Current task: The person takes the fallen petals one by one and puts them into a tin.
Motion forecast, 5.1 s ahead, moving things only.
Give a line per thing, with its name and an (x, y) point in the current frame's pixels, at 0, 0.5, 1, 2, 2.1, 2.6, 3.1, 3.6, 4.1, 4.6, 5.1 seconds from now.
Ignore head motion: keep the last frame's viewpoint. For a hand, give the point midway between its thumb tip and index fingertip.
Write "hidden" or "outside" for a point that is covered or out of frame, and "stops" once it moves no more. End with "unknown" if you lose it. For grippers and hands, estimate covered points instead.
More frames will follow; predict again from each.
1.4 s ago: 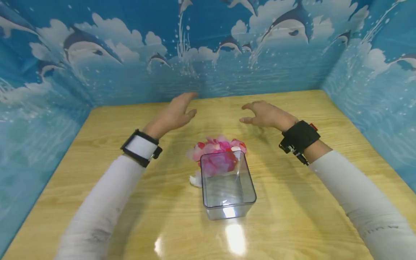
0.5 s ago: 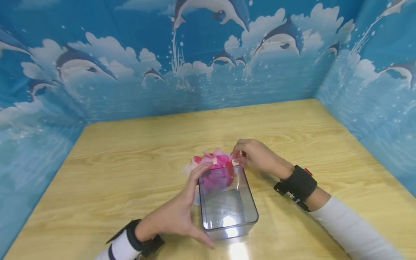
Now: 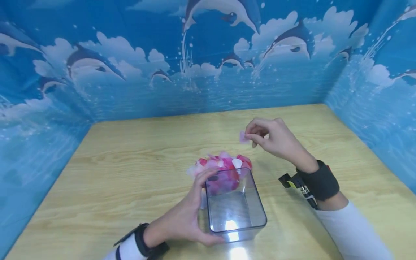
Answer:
light pink petal: hidden (237, 173) (229, 207) stops
white petal: (237, 163) (237, 163) (237, 163) (236, 146) (231, 164) (236, 203) stops
translucent pale petal: hidden hidden hidden hidden hidden hidden hidden (223, 141) (223, 145) (223, 200) hidden

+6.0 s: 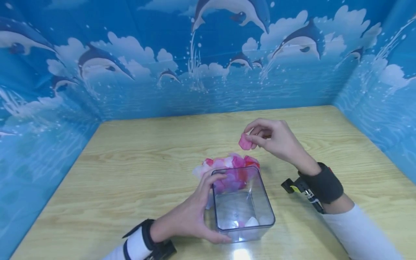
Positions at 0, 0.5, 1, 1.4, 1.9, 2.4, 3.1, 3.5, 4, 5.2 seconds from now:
deep pink petal: (246, 142) (241, 174) (248, 220) stops
magenta petal: (239, 162) (239, 162) (239, 162) (237, 155) (241, 139) (225, 209) stops
translucent pale petal: hidden hidden hidden hidden hidden hidden hidden hidden (237, 144) (233, 201)
right hand: (245, 137) (243, 168) (243, 160) (240, 160) (241, 139) (236, 156) (236, 165) (238, 147) (239, 148) (261, 163)

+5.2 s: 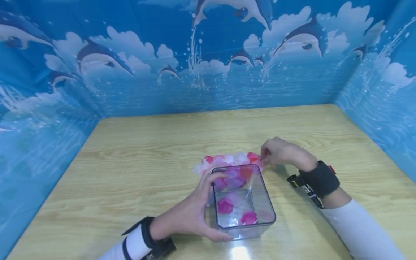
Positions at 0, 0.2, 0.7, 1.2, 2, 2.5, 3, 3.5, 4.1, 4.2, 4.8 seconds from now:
red petal: (255, 158) (255, 159) (248, 137) (244, 174) (223, 199) stops
hot pink petal: hidden hidden hidden hidden (256, 158) (250, 159) (248, 154) (246, 147) (240, 209) stops
orchid pink petal: hidden hidden hidden hidden hidden hidden hidden (253, 162) (259, 165) (260, 165) (250, 139)
right hand: (262, 162) (263, 162) (257, 146) (248, 172) (258, 157) (253, 160) (249, 158) (245, 147) (255, 161) (254, 159) (246, 145)

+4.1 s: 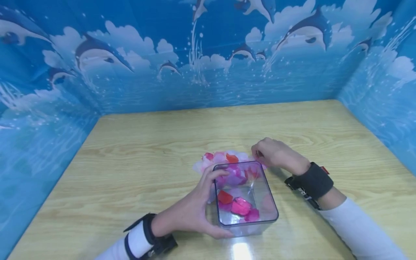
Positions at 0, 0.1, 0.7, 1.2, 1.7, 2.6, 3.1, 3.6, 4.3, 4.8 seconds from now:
orchid pink petal: (261, 162) (262, 162) (252, 136) (231, 208) stops
magenta petal: hidden hidden hidden hidden (249, 157) (243, 196) stops
orange-red petal: (232, 158) (232, 158) (232, 158) (232, 158) (232, 158) (232, 158) (232, 158) (234, 151) (235, 145) (236, 140)
right hand: (257, 158) (256, 156) (248, 142) (244, 146) (251, 156) (243, 153) (240, 160) (232, 169) (237, 146) (240, 141)

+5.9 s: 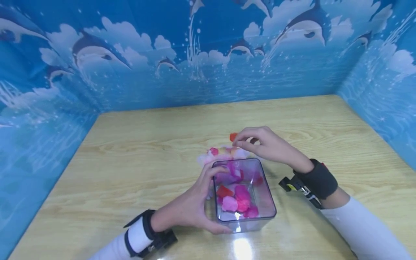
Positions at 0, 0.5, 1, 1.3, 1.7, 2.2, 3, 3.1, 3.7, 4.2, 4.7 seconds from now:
rose pink petal: hidden hidden hidden (248, 152) (248, 152) (248, 152) (248, 153) (249, 149) (246, 144) (234, 162) (243, 192)
right hand: (234, 148) (238, 151) (236, 138) (239, 134) (234, 145) (238, 143) (251, 156) (248, 151) (240, 140) (238, 143) (237, 152)

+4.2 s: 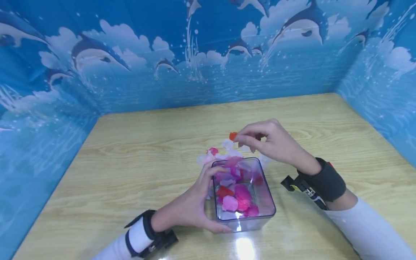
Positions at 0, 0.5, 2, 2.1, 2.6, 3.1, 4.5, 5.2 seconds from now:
rose pink petal: (233, 162) (242, 191) stops
orange-red petal: (233, 136) (233, 136) (241, 169) (247, 204) stops
soft pink petal: hidden hidden hidden hidden (251, 158) (247, 147) (236, 205) (236, 205)
right hand: (236, 143) (237, 151) (243, 167) (244, 159) (256, 167) (244, 145) (274, 162) (258, 148)

